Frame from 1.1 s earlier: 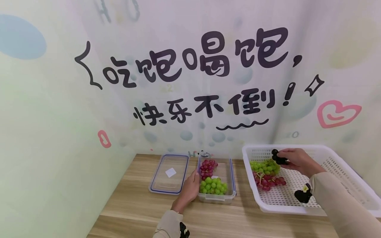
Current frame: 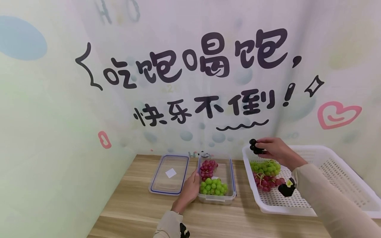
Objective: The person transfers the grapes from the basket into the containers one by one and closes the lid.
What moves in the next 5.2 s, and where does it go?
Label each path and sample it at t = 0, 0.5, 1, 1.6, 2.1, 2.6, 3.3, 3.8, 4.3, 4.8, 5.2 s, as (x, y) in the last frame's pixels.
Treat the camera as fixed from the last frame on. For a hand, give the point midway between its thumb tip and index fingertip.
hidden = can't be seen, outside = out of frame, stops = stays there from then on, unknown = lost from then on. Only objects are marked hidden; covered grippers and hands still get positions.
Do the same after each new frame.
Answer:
small black grape bunch: (256, 147) (245, 146) (239, 148) (231, 149) (226, 152) (222, 155) (220, 165) stops
right hand: (253, 144) (243, 144) (238, 146) (230, 147) (225, 150) (222, 153) (221, 154) (223, 152) (234, 146) (251, 147) (263, 150)

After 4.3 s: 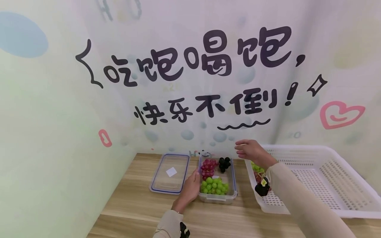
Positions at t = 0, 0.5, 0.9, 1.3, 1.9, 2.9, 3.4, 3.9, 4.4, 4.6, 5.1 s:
green grape bunch: (258, 168) (258, 168) (258, 168) (258, 168) (258, 168) (267, 166) (268, 166) (268, 166) (268, 167) (268, 167) (268, 164)
right hand: (235, 146) (253, 147) (264, 150) (271, 152) (276, 157) (268, 160) (267, 162) (267, 164) (269, 165) (271, 165) (274, 161)

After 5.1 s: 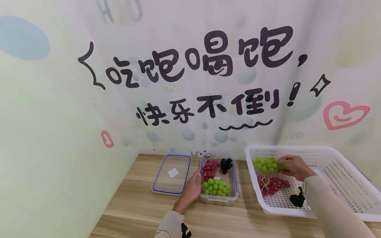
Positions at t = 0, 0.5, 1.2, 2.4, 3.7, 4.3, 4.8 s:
green grape bunch: (268, 165) (271, 160) (268, 154) (234, 154) (218, 167) (216, 170) (216, 172)
right hand: (276, 161) (280, 159) (276, 150) (241, 147) (224, 159) (223, 163) (221, 165)

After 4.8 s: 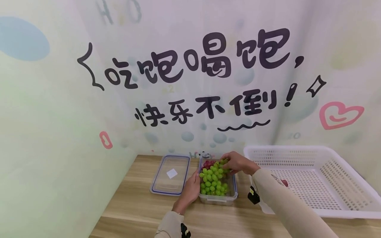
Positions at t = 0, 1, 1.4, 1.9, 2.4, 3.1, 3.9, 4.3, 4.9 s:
red grape bunch: (285, 183) (285, 183) (285, 183) (285, 183) (285, 183) (285, 183) (285, 183) (270, 184) (266, 180)
right hand: (219, 165) (224, 158) (234, 151) (247, 151) (256, 159) (272, 167) (266, 173) (269, 177) (269, 174)

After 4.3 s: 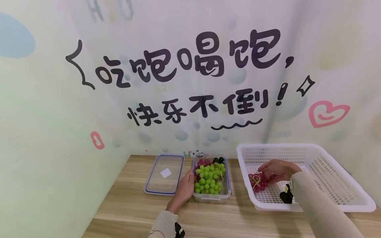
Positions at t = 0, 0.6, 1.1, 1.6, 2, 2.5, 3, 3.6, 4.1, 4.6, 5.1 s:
red grape bunch: (261, 180) (259, 178) (257, 170) (257, 161) (255, 151) (250, 144) (236, 142) (219, 146) (211, 149) (210, 155) (210, 157)
right hand: (261, 175) (262, 172) (260, 161) (262, 150) (263, 141) (259, 133) (244, 131) (227, 135) (219, 139) (220, 149) (218, 155)

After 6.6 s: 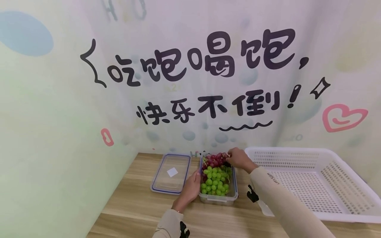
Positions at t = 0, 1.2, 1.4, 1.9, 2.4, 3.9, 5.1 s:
left hand: (199, 170) (190, 164) (184, 164) (162, 162) (150, 160) (151, 159) (154, 159)
right hand: (227, 160) (254, 154) (249, 151) (221, 149) (198, 148) (188, 158) (189, 151)

